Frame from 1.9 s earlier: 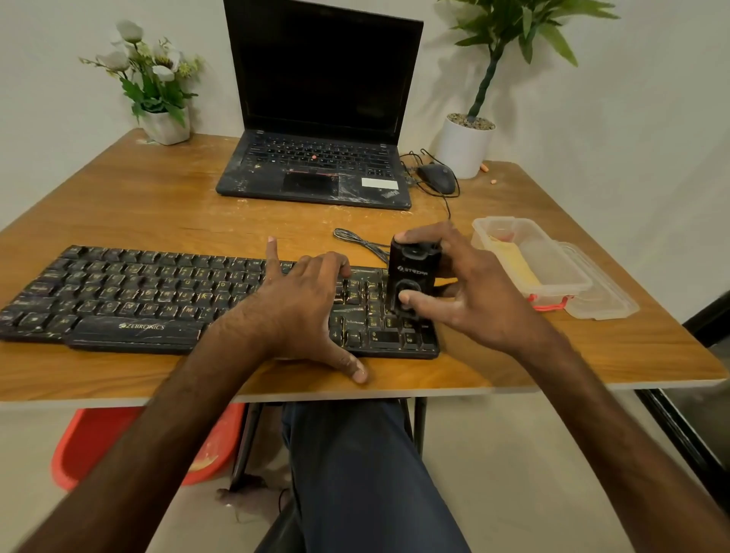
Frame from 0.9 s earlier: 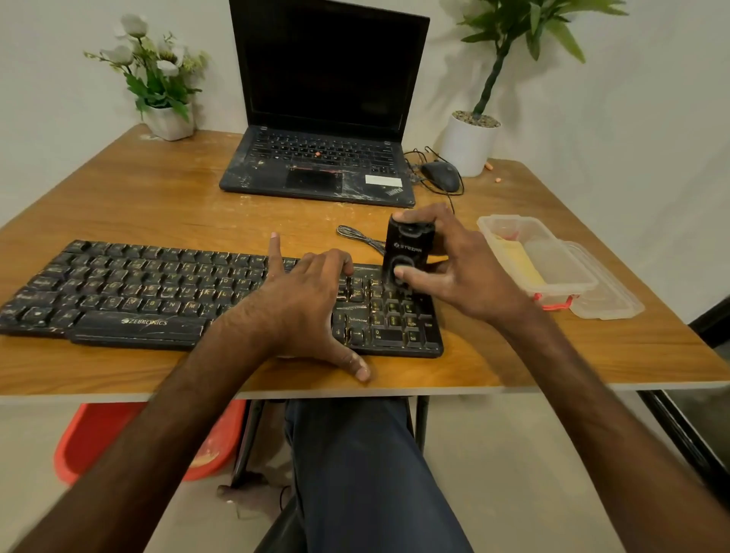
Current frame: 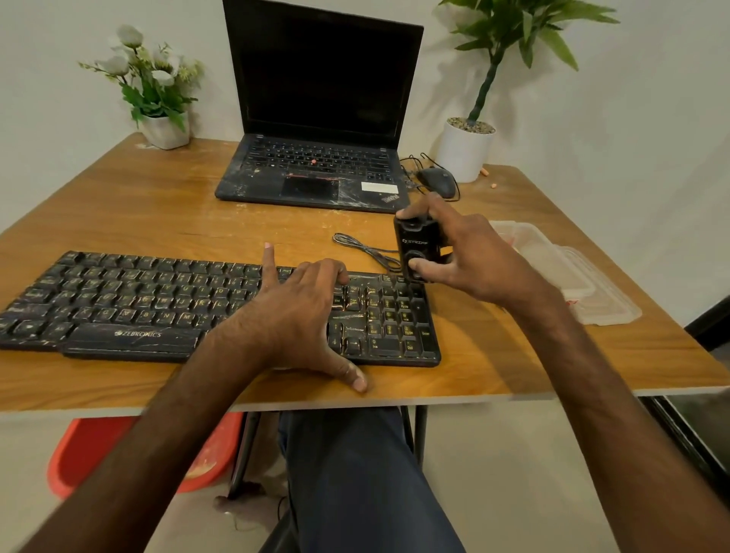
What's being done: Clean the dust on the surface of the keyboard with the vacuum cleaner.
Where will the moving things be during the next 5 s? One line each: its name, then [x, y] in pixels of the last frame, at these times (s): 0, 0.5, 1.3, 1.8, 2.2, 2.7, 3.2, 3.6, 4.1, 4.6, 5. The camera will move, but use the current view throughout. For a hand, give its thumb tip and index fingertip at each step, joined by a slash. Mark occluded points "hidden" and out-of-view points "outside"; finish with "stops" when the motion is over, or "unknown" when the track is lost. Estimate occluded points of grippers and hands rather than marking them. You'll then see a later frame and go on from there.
small black handheld vacuum cleaner with brush: [419, 245] [424, 252] [421, 235] [393, 249] [382, 251] [410, 240] [431, 252] [381, 252] [382, 266] [376, 277] [387, 267]
right hand: [408, 263]/[404, 211] [415, 266]/[414, 217] [412, 242]/[432, 196] [388, 265]/[390, 206] [377, 267]/[379, 208] [401, 257]/[404, 202] [420, 271]/[430, 215] [376, 269]/[372, 213] [376, 284]/[371, 227] [372, 297]/[365, 240] [381, 281]/[378, 227]

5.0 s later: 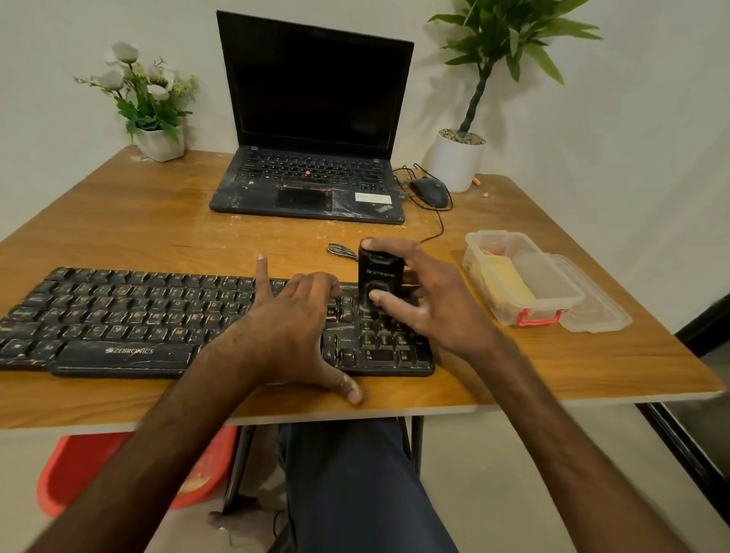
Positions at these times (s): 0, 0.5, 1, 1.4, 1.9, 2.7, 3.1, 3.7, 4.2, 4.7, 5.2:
small black handheld vacuum cleaner with brush: [380, 278] [386, 292] [391, 314] [383, 313] [378, 277] [439, 329] [401, 322] [410, 249] [381, 251] [327, 256] [348, 254]
black full-size keyboard: [213, 324] [213, 323] [213, 323] [211, 324] [214, 323] [210, 326] [210, 326] [213, 326] [233, 332] stops
left hand: [365, 396]/[337, 284] [364, 397]/[337, 289] [366, 398]/[336, 291] [364, 397]/[334, 294] [366, 396]/[333, 296] [366, 397]/[333, 298] [367, 398]/[333, 298] [367, 398]/[332, 299] [301, 380]/[277, 249] [291, 397]/[279, 268] [289, 401]/[279, 274]
right hand: [374, 293]/[371, 239] [382, 309]/[379, 253] [385, 331]/[381, 273] [379, 335]/[371, 278] [373, 295]/[371, 239] [426, 357]/[437, 295] [397, 338]/[400, 278] [400, 264]/[408, 211] [370, 264]/[386, 211] [322, 271]/[320, 220] [345, 270]/[341, 220]

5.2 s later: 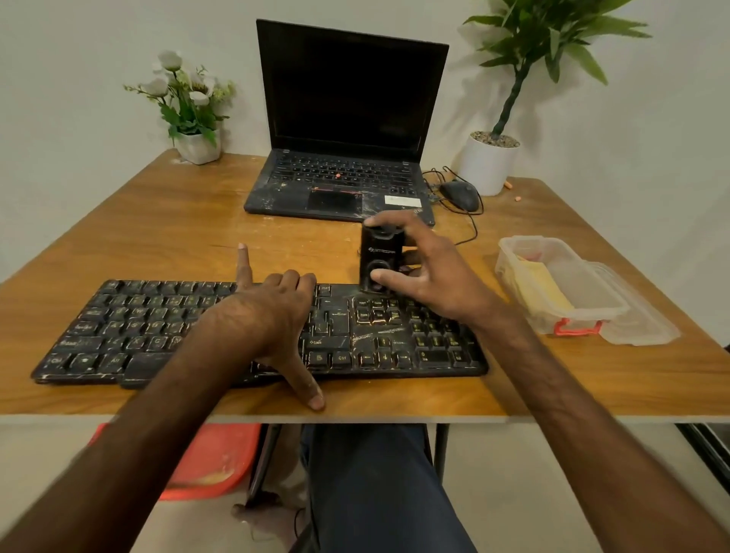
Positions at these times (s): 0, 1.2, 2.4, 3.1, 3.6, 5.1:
small black handheld vacuum cleaner with brush: [381, 257] [401, 247] [418, 247] [411, 248] [425, 260] [423, 342]
left hand: [320, 401]/[311, 275] [317, 403]/[307, 272] [318, 403]/[306, 271] [318, 402]/[308, 273] [319, 401]/[307, 272] [361, 398]/[348, 277]
right hand: [377, 272]/[375, 222] [392, 260]/[386, 213] [407, 261]/[421, 211] [400, 266]/[408, 208] [417, 270]/[437, 218] [417, 361]/[407, 303]

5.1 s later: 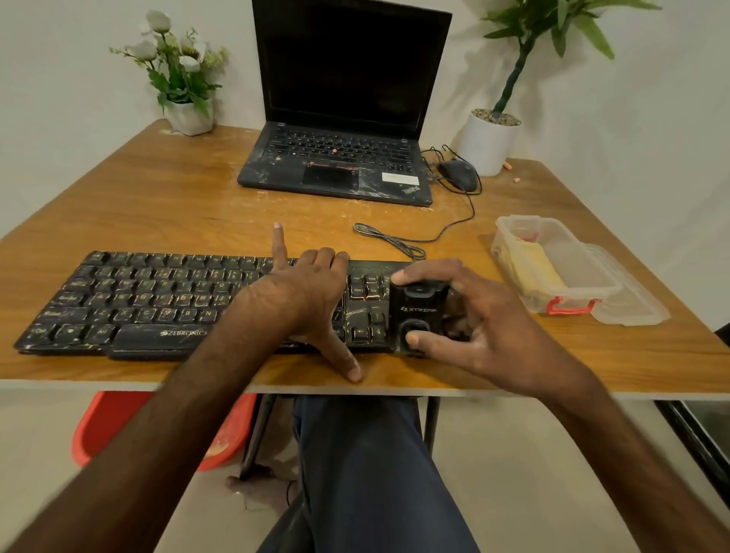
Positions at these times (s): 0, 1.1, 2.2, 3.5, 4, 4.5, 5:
small black handheld vacuum cleaner with brush: [417, 315] [414, 303] [403, 269] [398, 265] [392, 270] [387, 276] [366, 294]
left hand: [354, 372]/[343, 252] [355, 379]/[347, 256] [337, 371]/[329, 243] [336, 374]/[323, 248] stops
right hand: [411, 334]/[402, 275] [405, 322]/[404, 264] [390, 291]/[405, 228] [390, 273]/[381, 212] [385, 291]/[372, 226] [380, 295]/[359, 235] [360, 311]/[330, 249]

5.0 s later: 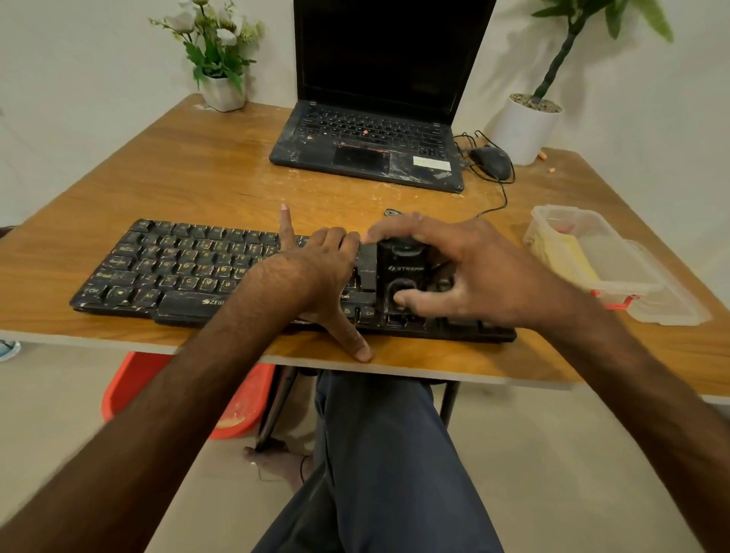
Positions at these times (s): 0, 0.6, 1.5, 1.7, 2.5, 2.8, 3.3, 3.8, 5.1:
small black handheld vacuum cleaner with brush: [403, 275] [401, 276] [435, 268] [435, 293] [431, 269] [412, 291] [452, 241] [437, 258] [423, 239]
right hand: [395, 291]/[370, 227] [391, 292]/[370, 227] [423, 289]/[411, 220] [427, 314]/[415, 244] [418, 292]/[408, 222] [401, 311]/[379, 240] [439, 260]/[434, 193] [428, 276]/[415, 211] [414, 255]/[404, 191]

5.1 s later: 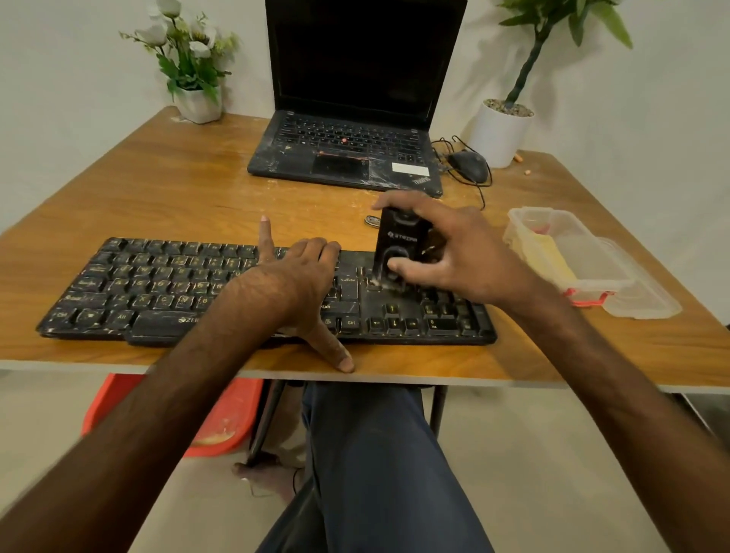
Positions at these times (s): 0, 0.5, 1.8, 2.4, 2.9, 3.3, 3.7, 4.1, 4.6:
small black handheld vacuum cleaner with brush: [400, 246] [388, 238] [375, 218] [381, 227] [418, 226] [387, 231] [421, 234] [428, 235] [481, 232]
right hand: [393, 262]/[380, 199] [380, 252]/[365, 191] [365, 234]/[351, 183] [371, 238]/[364, 182] [407, 238]/[416, 176] [378, 249]/[356, 186] [409, 254]/[398, 190] [417, 253]/[407, 192] [467, 251]/[476, 183]

